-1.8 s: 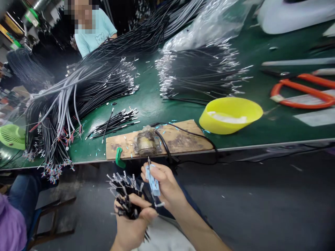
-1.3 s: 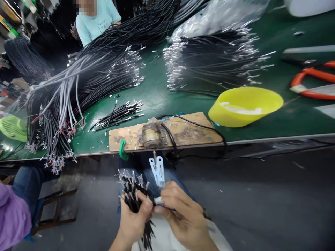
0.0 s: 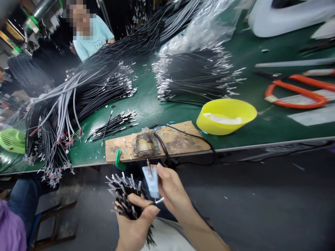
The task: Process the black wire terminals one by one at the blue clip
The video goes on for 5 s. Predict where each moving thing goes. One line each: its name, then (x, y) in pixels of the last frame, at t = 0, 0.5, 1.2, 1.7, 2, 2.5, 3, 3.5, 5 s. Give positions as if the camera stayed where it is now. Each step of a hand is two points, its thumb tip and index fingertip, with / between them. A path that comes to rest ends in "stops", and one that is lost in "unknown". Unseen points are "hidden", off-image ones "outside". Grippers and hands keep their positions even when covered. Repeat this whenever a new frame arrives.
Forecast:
bundle of short black wires: (130, 205) (133, 218) (146, 233) (144, 230) (140, 229) (140, 226) (137, 224) (137, 222) (126, 204)
left hand: (154, 201)/(155, 210) (147, 210)/(150, 206) (157, 226)/(161, 237) (151, 214)/(154, 224) (147, 209)/(147, 224) (142, 205)/(145, 223) (144, 209)/(147, 221) (146, 211)/(148, 219) (150, 206)/(151, 208)
right hand: (153, 162)/(153, 179) (163, 187)/(171, 208) (149, 210)/(158, 227) (151, 203)/(154, 216) (148, 205)/(155, 222) (154, 205)/(152, 220) (147, 204)/(151, 215) (156, 209)/(156, 218) (144, 166)/(153, 182)

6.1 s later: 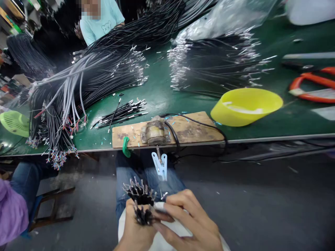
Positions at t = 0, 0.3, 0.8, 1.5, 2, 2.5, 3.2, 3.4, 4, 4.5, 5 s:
bundle of short black wires: (142, 204) (146, 210) (149, 210) (147, 211) (144, 209) (141, 206) (141, 204) (142, 204) (135, 187) (137, 192) (144, 201)
left hand: (168, 218)/(173, 229) (164, 233)/(174, 238) (168, 236)/(177, 237) (158, 203)/(159, 209) (153, 192)/(155, 201) (160, 203)/(156, 208) (159, 201)/(148, 198) (162, 203)/(149, 199) (159, 195)/(158, 196) (158, 198)/(157, 198) (161, 202)/(157, 204)
right hand: (159, 210)/(161, 213) (167, 214)/(164, 229) (167, 193)/(176, 210) (166, 189)/(170, 202) (164, 186)/(168, 201) (166, 192)/(157, 192) (174, 182)/(174, 190) (164, 189)/(160, 196) (162, 179)/(160, 185) (166, 198)/(167, 194) (179, 215)/(161, 196)

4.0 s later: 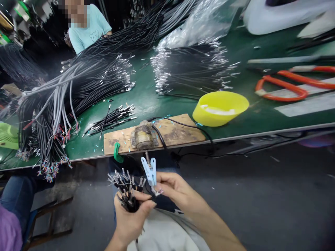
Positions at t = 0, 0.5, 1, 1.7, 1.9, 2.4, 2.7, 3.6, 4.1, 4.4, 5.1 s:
bundle of short black wires: (128, 195) (131, 200) (138, 209) (136, 210) (136, 211) (130, 201) (126, 202) (127, 190) (126, 191) (128, 195) (127, 206)
left hand: (152, 201)/(151, 202) (151, 204)/(151, 204) (154, 208)/(151, 211) (149, 206)/(149, 211) (150, 206)/(152, 212) (154, 204)/(152, 208) (151, 205)/(152, 208) (148, 191)/(150, 194) (148, 193)/(148, 193) (150, 200)/(150, 203) (149, 211)/(150, 214)
right hand: (151, 185)/(151, 191) (157, 204)/(157, 200) (168, 221)/(152, 203) (161, 209)/(155, 197) (160, 206)/(164, 215) (155, 184)/(153, 186) (153, 159)/(137, 170) (147, 157)/(137, 165) (153, 156)/(140, 166) (158, 172)/(155, 184) (146, 212)/(147, 208)

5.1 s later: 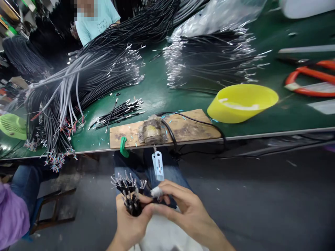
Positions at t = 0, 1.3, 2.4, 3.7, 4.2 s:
bundle of short black wires: (131, 199) (138, 212) (139, 199) stops
left hand: (154, 204)/(155, 208) (150, 199)/(146, 204) (151, 192)/(151, 199) (151, 193)/(144, 193) (149, 190)/(144, 193)
right hand: (152, 205)/(153, 201) (153, 192)/(158, 208) (156, 188)/(157, 196) (164, 186)/(160, 185) (159, 189)/(158, 197)

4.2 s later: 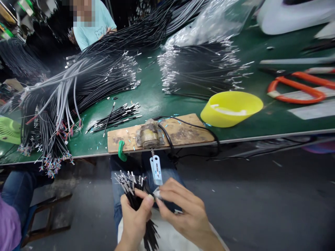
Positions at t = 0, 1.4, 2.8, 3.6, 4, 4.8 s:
bundle of short black wires: (138, 206) (135, 204) (134, 198) (140, 207) (141, 212) (142, 207)
left hand: (148, 194)/(143, 197) (155, 204)/(151, 205) (152, 198)/(152, 202) (158, 205)/(159, 216) (152, 204)/(148, 205) (152, 190)/(145, 198)
right hand: (158, 194)/(157, 202) (160, 189)/(157, 195) (162, 173)/(162, 188) (148, 198)/(150, 210) (158, 195)/(159, 211) (154, 184)/(159, 196)

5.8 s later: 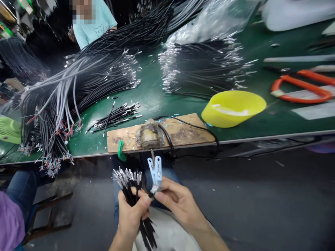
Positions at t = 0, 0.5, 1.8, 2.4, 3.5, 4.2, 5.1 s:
bundle of short black wires: (135, 204) (131, 200) (136, 212) (141, 209) (139, 211) (134, 210) (131, 194)
left hand: (149, 195)/(145, 199) (154, 199)/(142, 200) (150, 202)/(152, 209) (149, 196)/(146, 204) (145, 196)/(146, 205) (144, 199)/(146, 207) (155, 196)/(155, 196)
right hand: (154, 192)/(153, 199) (155, 158)/(149, 170) (156, 192)/(159, 210) (154, 192)/(153, 197) (153, 194)/(155, 201) (152, 190)/(149, 193) (151, 156)/(151, 168)

